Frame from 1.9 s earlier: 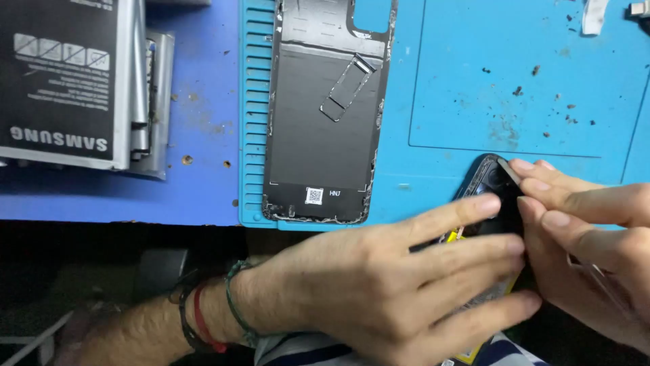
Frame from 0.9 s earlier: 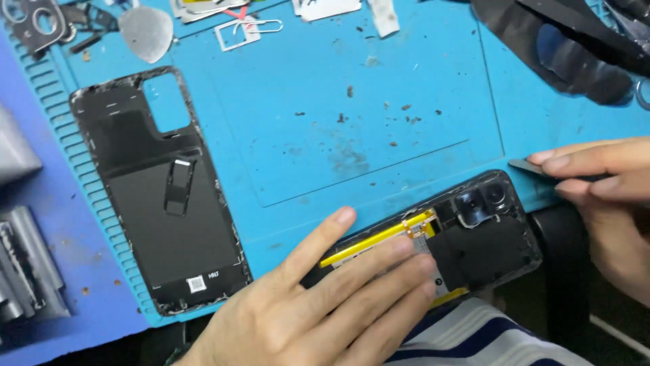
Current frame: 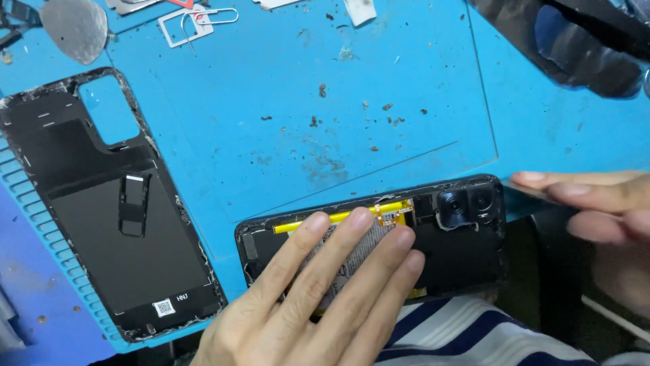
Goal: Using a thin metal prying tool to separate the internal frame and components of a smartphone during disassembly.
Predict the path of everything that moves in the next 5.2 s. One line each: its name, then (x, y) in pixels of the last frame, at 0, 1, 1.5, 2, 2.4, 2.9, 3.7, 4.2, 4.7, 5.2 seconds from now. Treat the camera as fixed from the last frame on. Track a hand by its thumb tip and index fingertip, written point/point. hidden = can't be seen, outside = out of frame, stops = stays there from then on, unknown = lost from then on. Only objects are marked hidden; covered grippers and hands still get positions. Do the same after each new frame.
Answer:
opened black smartphone with yellow-edged battery: (374, 251) (364, 243) (364, 241) (367, 242) (366, 241) (363, 239) stops
thin metal prying tool: (569, 205) (528, 203) (545, 197) (541, 196) (535, 188) (543, 183) (542, 181) (541, 176) (548, 177) (539, 174)
left hand: (408, 312)/(426, 255) (441, 297)/(470, 242) (445, 300)/(465, 242) (453, 298)/(466, 245) (448, 299)/(467, 245) (431, 308)/(461, 245) (431, 300)/(460, 243) (428, 306)/(459, 246) (431, 315)/(459, 243) (434, 315)/(458, 242)
right hand: (609, 244)/(600, 212) (571, 251)/(538, 200) (618, 225)/(567, 201) (603, 235)/(559, 200) (595, 231)/(549, 196) (595, 212)/(549, 178) (602, 214)/(557, 186) (598, 200)/(552, 166) (606, 187)/(554, 166) (574, 178)/(531, 160)

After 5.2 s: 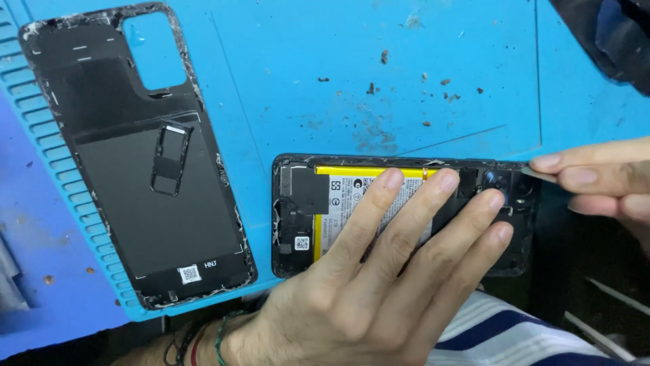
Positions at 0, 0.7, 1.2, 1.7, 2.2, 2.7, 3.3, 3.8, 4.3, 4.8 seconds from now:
thin metal prying tool: (551, 179) (594, 171) (585, 171) (565, 164) (585, 167) (588, 166) (590, 170) (570, 169) (573, 171) (588, 172)
left hand: (480, 297)/(507, 227) (482, 282)/(517, 223) (485, 292)/(519, 230) (485, 288)/(517, 231) (482, 290)/(513, 231) (480, 297)/(510, 232) (480, 288)/(507, 235) (483, 303)/(510, 234) (481, 301)/(512, 233) (481, 296)/(511, 235)
right hand: (588, 184)/(544, 165) (610, 168)/(566, 150) (595, 153)/(560, 151) (576, 140)/(546, 147) (564, 140)/(536, 143) (590, 153)/(557, 150) (581, 169)/(556, 162) (575, 146)/(546, 154) (581, 152)/(547, 154) (589, 153)/(555, 156)

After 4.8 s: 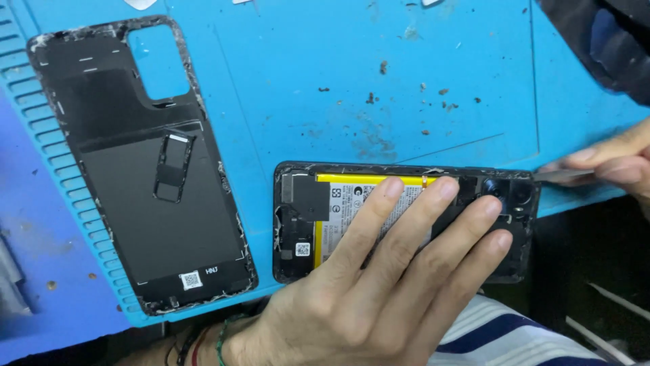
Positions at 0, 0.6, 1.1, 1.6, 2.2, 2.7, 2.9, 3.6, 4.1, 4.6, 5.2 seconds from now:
thin metal prying tool: (587, 173) (582, 178) (549, 173) (578, 174) (569, 173) (594, 190) (576, 198) (552, 187) (528, 172) (535, 170) (543, 175)
right hand: (587, 154)/(553, 156) (583, 159)/(547, 161) (565, 156)/(532, 158) (578, 152)/(550, 156) (576, 160)/(543, 156) (621, 184)/(591, 180) (629, 233)/(625, 214) (578, 244)/(571, 189) (573, 217)/(540, 174) (606, 217)/(568, 174) (606, 193)/(558, 168)

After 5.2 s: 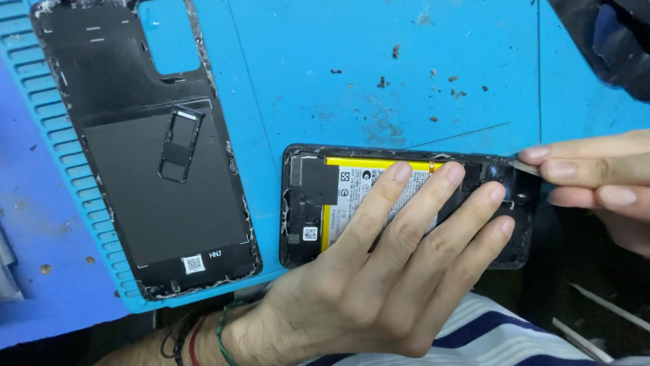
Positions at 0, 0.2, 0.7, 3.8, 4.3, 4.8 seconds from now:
thin metal prying tool: (535, 171) (531, 170) (531, 169) (561, 162) (560, 156) (564, 154)
right hand: (595, 187)/(549, 164) (589, 179)/(545, 163) (585, 174)/(538, 160) (595, 132)/(551, 145) (602, 142)/(566, 140) (610, 128)/(566, 133)

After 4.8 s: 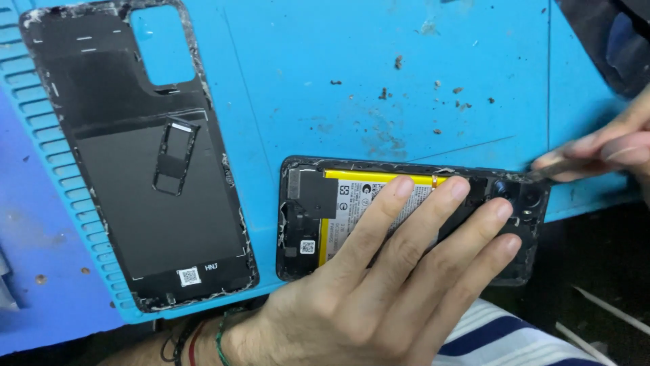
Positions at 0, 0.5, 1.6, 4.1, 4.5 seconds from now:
opened black smartphone with yellow-edged battery: (410, 223) (411, 226) (414, 227) (417, 238) (422, 252)
thin metal prying tool: (579, 163) (564, 161) (583, 157) (601, 223) (570, 202)
left hand: (486, 295)/(519, 237) (489, 299)/(520, 243) (493, 294)/(521, 242) (495, 293)/(527, 240) (511, 274)/(527, 235)
right hand: (629, 137)/(582, 141) (587, 134)/(552, 141) (602, 143)/(556, 150) (612, 274)/(599, 225) (596, 263)/(581, 206)

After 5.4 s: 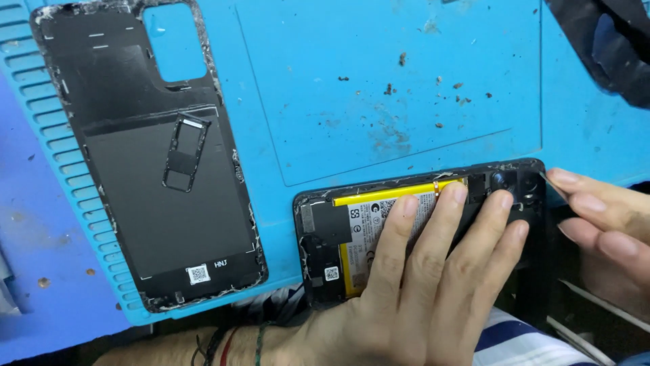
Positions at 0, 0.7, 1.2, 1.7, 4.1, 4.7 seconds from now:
opened black smartphone with yellow-edged battery: (422, 235) (423, 231) (417, 226) stops
thin metal prying tool: (564, 193) (574, 189) (548, 178) (542, 178) hidden (571, 152)
left hand: (505, 260)/(521, 218) (498, 274)/(520, 223) (492, 275)/(520, 227) (491, 279)/(518, 226) (491, 277)/(516, 221) (500, 301)/(524, 223)
right hand: (598, 237)/(569, 195) (621, 232)/(586, 194) (602, 199)/(560, 176) (603, 195)/(556, 176) unknown

